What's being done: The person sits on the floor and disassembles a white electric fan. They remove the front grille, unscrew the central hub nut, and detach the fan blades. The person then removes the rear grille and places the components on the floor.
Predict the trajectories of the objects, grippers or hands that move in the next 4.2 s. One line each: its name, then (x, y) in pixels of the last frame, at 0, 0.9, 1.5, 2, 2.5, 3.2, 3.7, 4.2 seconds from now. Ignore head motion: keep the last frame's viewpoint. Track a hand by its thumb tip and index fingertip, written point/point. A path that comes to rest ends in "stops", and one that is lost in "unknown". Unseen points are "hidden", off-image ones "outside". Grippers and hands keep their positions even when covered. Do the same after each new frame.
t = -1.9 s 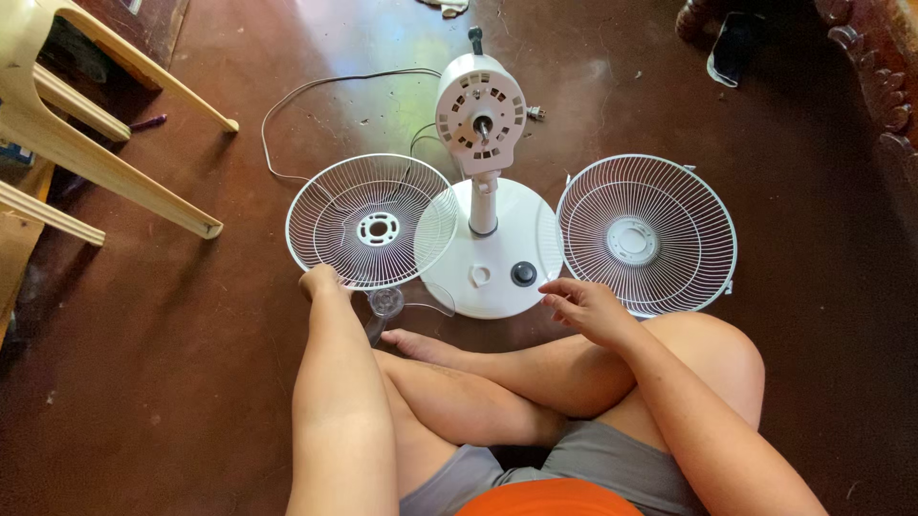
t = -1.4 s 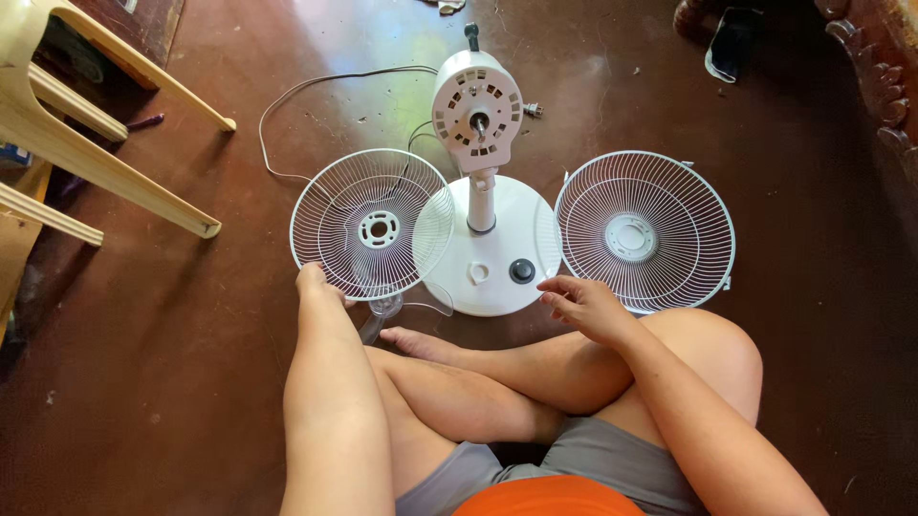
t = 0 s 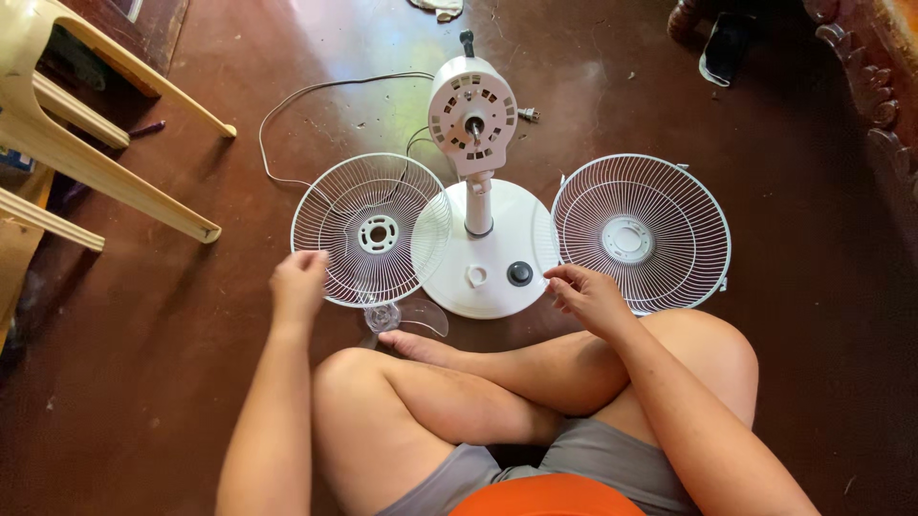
white rear fan grille with open hub: (376, 234) (374, 233) (373, 232) (330, 208) (249, 128) (421, 88) (473, 128) (478, 137)
left hand: (324, 253)/(324, 256) (325, 292)/(336, 293) (322, 282)/(329, 280) (282, 276)/(288, 269) (223, 266)/(199, 238) (286, 222)/(254, 160) (322, 190)/(314, 161) (343, 185)/(340, 161)
right hand: (552, 281)/(545, 275) (549, 283)/(545, 275) (548, 284)/(543, 276) (547, 282)/(542, 275) (539, 224)/(526, 218) (625, 77)/(605, 43) (631, 156)/(616, 148) (605, 166)/(596, 162)

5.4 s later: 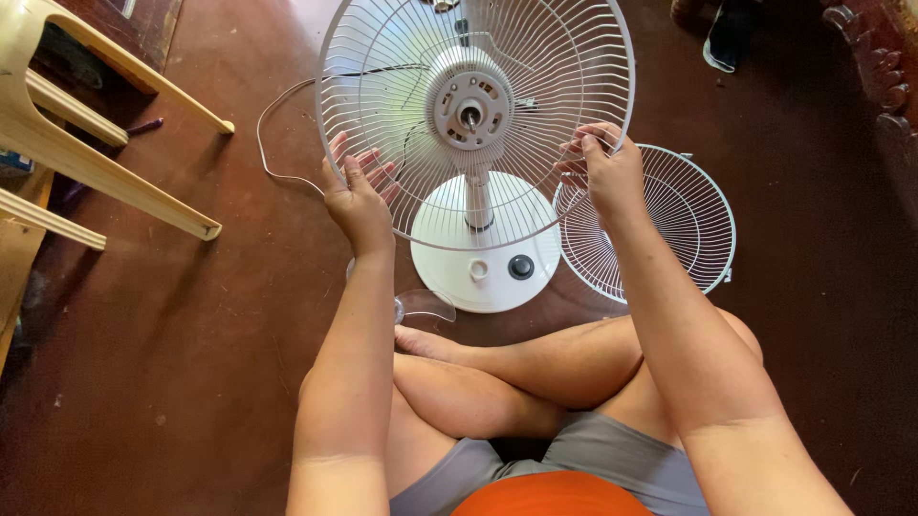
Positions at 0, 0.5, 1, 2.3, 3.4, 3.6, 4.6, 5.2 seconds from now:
white plastic lock nut: (478, 269) (478, 269) (478, 269) (465, 286) (467, 119) stops
right hand: (585, 135)/(575, 133) (594, 186)/(587, 191) (493, 273)/(483, 256) (476, 303)/(465, 281) (484, 139)/(476, 96) (477, 139)/(472, 94) (457, 129)/(500, 113) (470, 126)/(485, 102)

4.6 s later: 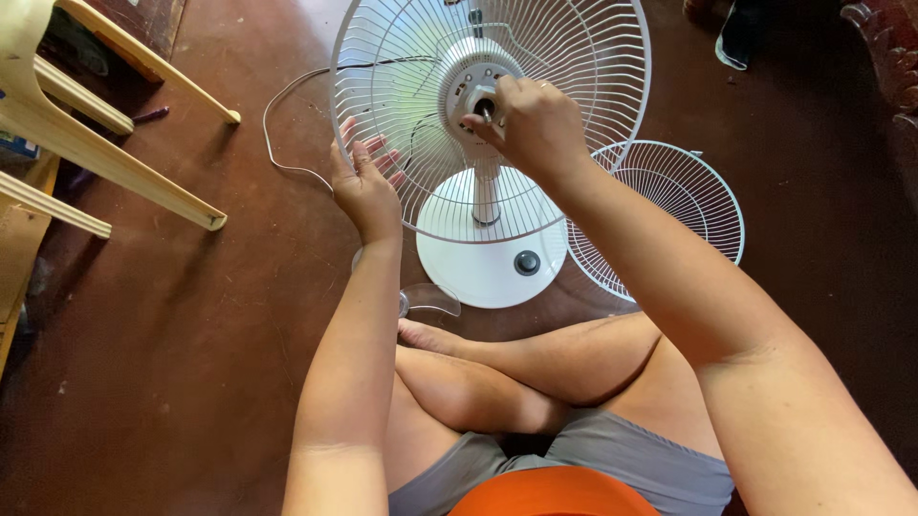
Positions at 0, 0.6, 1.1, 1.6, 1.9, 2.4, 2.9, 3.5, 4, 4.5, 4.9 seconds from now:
right hand: (464, 124)/(508, 108) (478, 121)/(494, 97) (463, 129)/(508, 105) (467, 125)/(496, 97) (460, 120)/(499, 96) (482, 128)/(482, 94) (482, 130)/(475, 83) (463, 121)/(499, 97) (472, 141)/(503, 78) (466, 121)/(499, 96) (465, 136)/(507, 91)

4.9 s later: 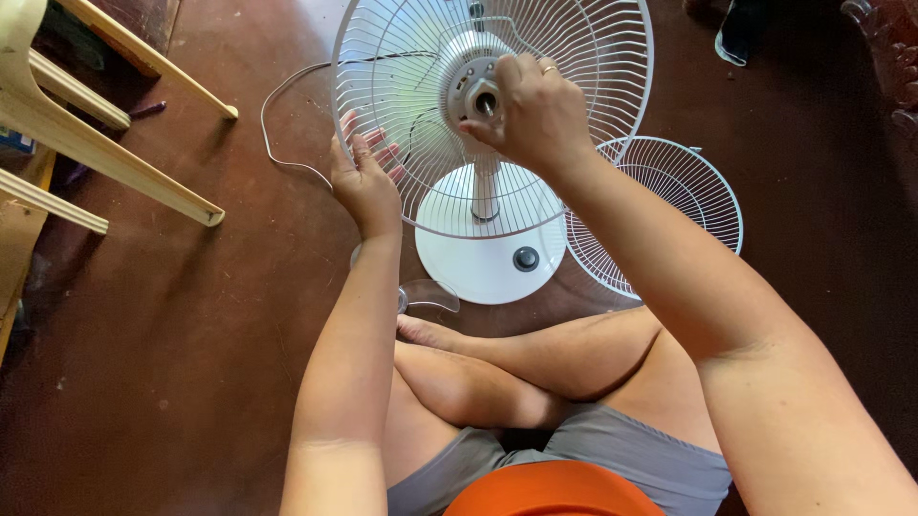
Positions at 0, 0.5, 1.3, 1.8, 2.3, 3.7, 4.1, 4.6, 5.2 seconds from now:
right hand: (466, 131)/(508, 85) (471, 126)/(500, 88) (487, 124)/(483, 81) (465, 133)/(505, 87) (476, 131)/(500, 94) (477, 127)/(492, 65) (474, 132)/(500, 92) (489, 138)/(475, 78) (464, 121)/(498, 95)

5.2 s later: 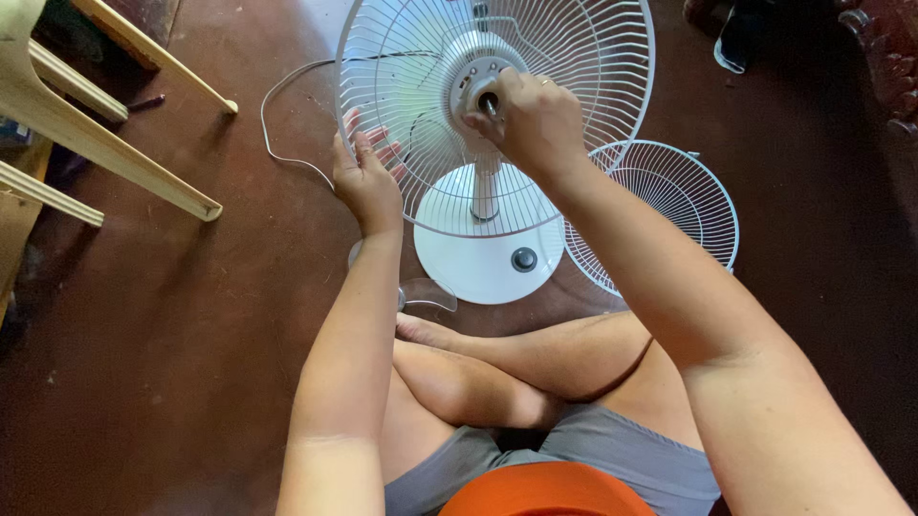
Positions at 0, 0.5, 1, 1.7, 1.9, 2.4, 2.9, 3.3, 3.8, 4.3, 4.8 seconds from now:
right hand: (466, 120)/(501, 95) (500, 119)/(477, 80) (469, 130)/(507, 94) (472, 122)/(505, 94) (473, 125)/(510, 84) (483, 127)/(502, 87) (484, 131)/(504, 77) (491, 124)/(500, 87) (474, 127)/(512, 79) (473, 118)/(507, 95) (501, 110)/(461, 83)

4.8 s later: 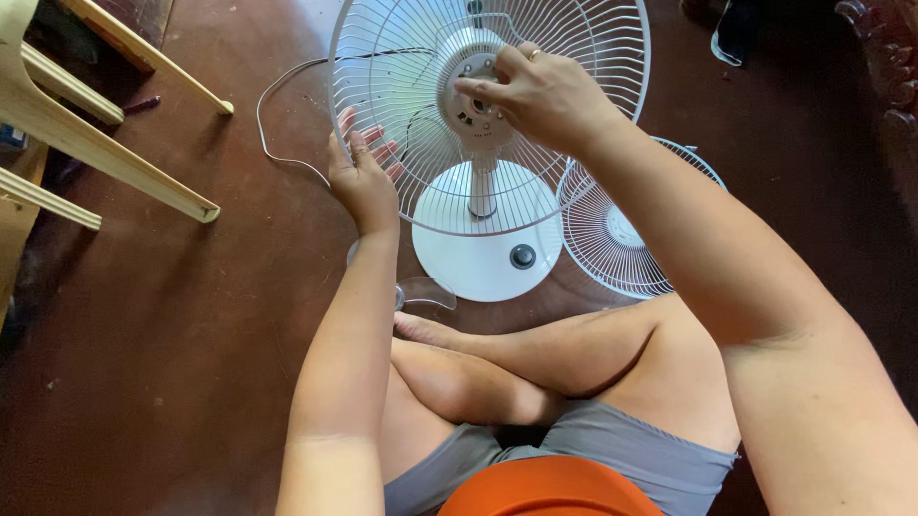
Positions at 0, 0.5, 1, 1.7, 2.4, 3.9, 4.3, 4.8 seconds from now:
right hand: (497, 110)/(457, 82) (465, 119)/(500, 92) (490, 116)/(496, 83) (493, 137)/(477, 76) (457, 128)/(505, 86) (464, 116)/(503, 93) (490, 127)/(480, 74) (464, 125)/(500, 93)

